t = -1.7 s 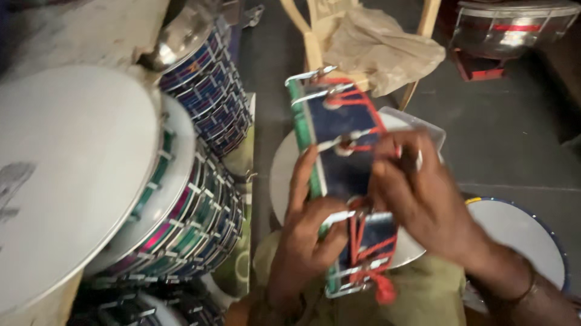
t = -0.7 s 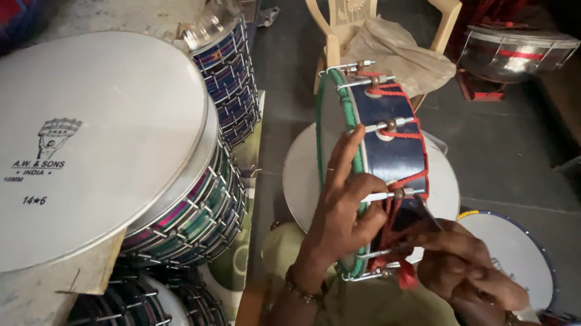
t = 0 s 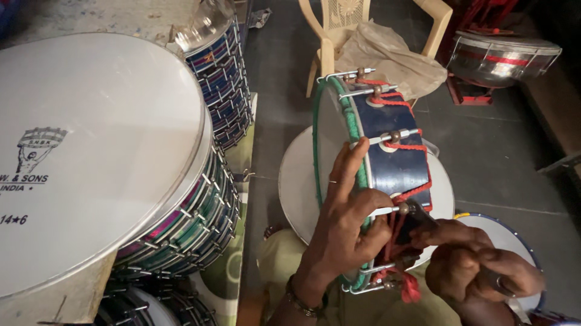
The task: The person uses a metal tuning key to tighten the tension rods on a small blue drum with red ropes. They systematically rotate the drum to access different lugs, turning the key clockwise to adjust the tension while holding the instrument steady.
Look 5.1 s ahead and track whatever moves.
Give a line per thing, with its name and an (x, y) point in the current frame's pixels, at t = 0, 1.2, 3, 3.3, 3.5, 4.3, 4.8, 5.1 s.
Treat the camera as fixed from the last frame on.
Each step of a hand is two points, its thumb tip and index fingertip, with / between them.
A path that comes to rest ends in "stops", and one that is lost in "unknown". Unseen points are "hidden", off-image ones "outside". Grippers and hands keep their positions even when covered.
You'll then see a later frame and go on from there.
small blue drum with red ropes: (374, 177) (367, 179) hidden hidden (359, 171) (372, 167) (370, 177) (370, 170)
metal tuning wrench: (458, 249) (487, 179) hidden hidden (489, 147) (456, 213) (472, 174) (456, 230)
left hand: (380, 219)/(387, 204) (372, 207)/(375, 196) unknown
right hand: (466, 262)/(487, 252) (484, 159)/(493, 148) unknown

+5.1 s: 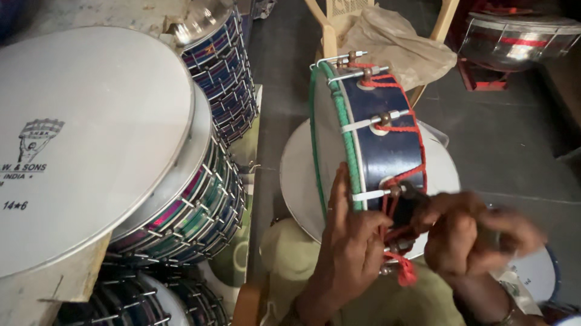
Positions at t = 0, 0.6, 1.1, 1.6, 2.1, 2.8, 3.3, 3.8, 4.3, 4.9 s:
small blue drum with red ropes: (369, 161) (367, 161) (365, 154) (365, 150) (367, 162) (366, 151) (373, 162) (370, 175) (371, 166) (368, 168)
metal tuning wrench: (454, 219) (430, 148) (460, 206) (442, 163) (500, 194) (444, 156) (496, 198) (488, 212) (461, 247) (426, 168)
left hand: (377, 229)/(383, 217) (378, 233)/(385, 222) (394, 256)/(380, 234) (395, 250)/(378, 234) (380, 252)/(377, 237) (381, 248)/(378, 236) (362, 223)/(357, 218) (376, 218)/(350, 185) (368, 241)/(364, 192) (370, 248)/(359, 199)
right hand: (465, 214)/(495, 211) (417, 130)/(415, 111) (462, 197)/(490, 190) (438, 142)/(447, 131) (494, 174)/(494, 170) (435, 137)/(450, 114) (505, 182)/(517, 151) (503, 210)/(513, 185) (470, 247)/(492, 236) (424, 145)/(427, 121)

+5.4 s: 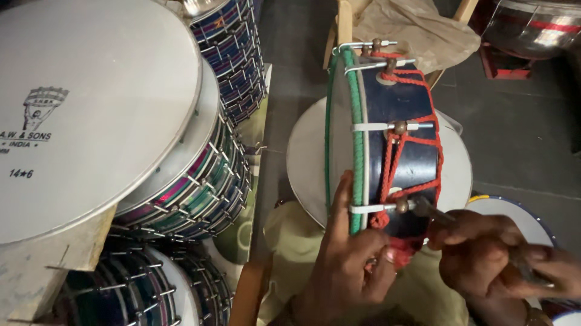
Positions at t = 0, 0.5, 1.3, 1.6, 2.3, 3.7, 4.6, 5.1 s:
small blue drum with red ropes: (384, 152) (381, 154) (387, 151) (383, 153) (385, 154) (386, 153) (363, 122) (369, 122)
metal tuning wrench: (481, 243) (440, 157) (471, 243) (445, 164) (470, 246) (425, 237) hidden hidden
left hand: (387, 254)/(384, 243) (392, 240)/(376, 243) (369, 239)/(342, 179) (368, 238)/(345, 175) (366, 237)/(344, 177) (364, 237)/(342, 187) (467, 198)/(463, 160) (450, 184)/(447, 146)
right hand: (488, 227)/(513, 210) (432, 131)/(429, 112) (465, 203)/(478, 185) (434, 145)/(441, 117) (474, 222)/(506, 211) (438, 277)/(411, 240) unknown

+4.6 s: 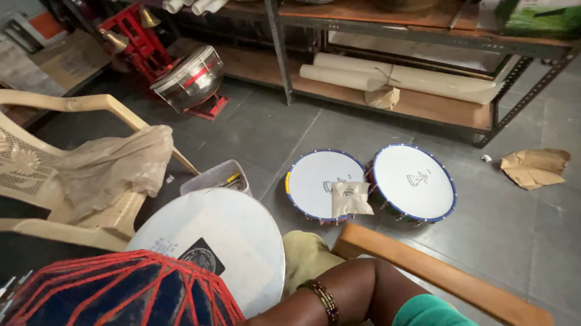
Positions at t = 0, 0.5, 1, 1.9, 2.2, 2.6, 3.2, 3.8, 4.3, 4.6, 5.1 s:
small blue drum with red ropes: (123, 294) (128, 287) (114, 299) outside outside outside outside outside outside outside outside
metal tuning wrench: hidden hidden hidden outside outside outside outside outside (163, 235) (237, 259) outside
left hand: (255, 225)/(224, 210) (238, 231)/(206, 216) (229, 247)/(190, 235) outside outside outside outside outside outside/(61, 322) outside/(84, 322) outside

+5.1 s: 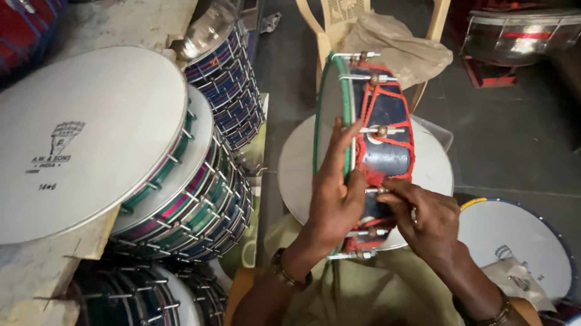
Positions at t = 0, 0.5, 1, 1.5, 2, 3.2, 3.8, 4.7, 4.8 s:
small blue drum with red ropes: (366, 154) (362, 179) (352, 173) (340, 171) (338, 175) (341, 174) (346, 172) (340, 171) (342, 169)
metal tuning wrench: (407, 205) (408, 208) (448, 191) (461, 214) (436, 216) (407, 226) (416, 242) (415, 245) (418, 247)
left hand: (357, 166)/(357, 122) (359, 196)/(375, 182) (353, 187)/(346, 178) (333, 194)/(337, 188) (331, 209)/(339, 181) (352, 223)/(340, 215) (359, 230)/(337, 225) (357, 228)/(343, 224) (358, 229)/(343, 225)
right hand: (383, 194)/(388, 180) (378, 202)/(383, 185) (430, 190)/(440, 164) (483, 228)/(493, 192) (447, 226)/(460, 212) (405, 209)/(400, 196) (433, 224)/(436, 207) (428, 248)/(429, 236) (416, 255)/(420, 246)

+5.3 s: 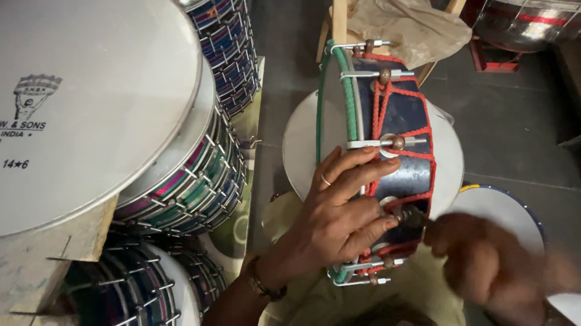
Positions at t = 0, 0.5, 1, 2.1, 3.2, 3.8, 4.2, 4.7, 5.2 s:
metal tuning wrench: (458, 241) (486, 250) (466, 223) (446, 186) (488, 217) (468, 228) (492, 226) (475, 225) (494, 234)
left hand: (393, 225)/(370, 220) (392, 237)/(370, 230) (392, 228)/(371, 222) (392, 232)/(367, 227) (393, 238)/(369, 232) (392, 229)/(372, 223) (392, 236)/(368, 231) (391, 229)/(367, 225) (387, 227)/(363, 224)
right hand: (470, 214)/(444, 225) (500, 226)/(489, 212) (466, 206)/(476, 191) (440, 165)/(444, 133) (497, 201)/(493, 176) (458, 210)/(463, 202) (499, 209)/(480, 192) (463, 201)/(486, 170) (495, 221)/(532, 170)

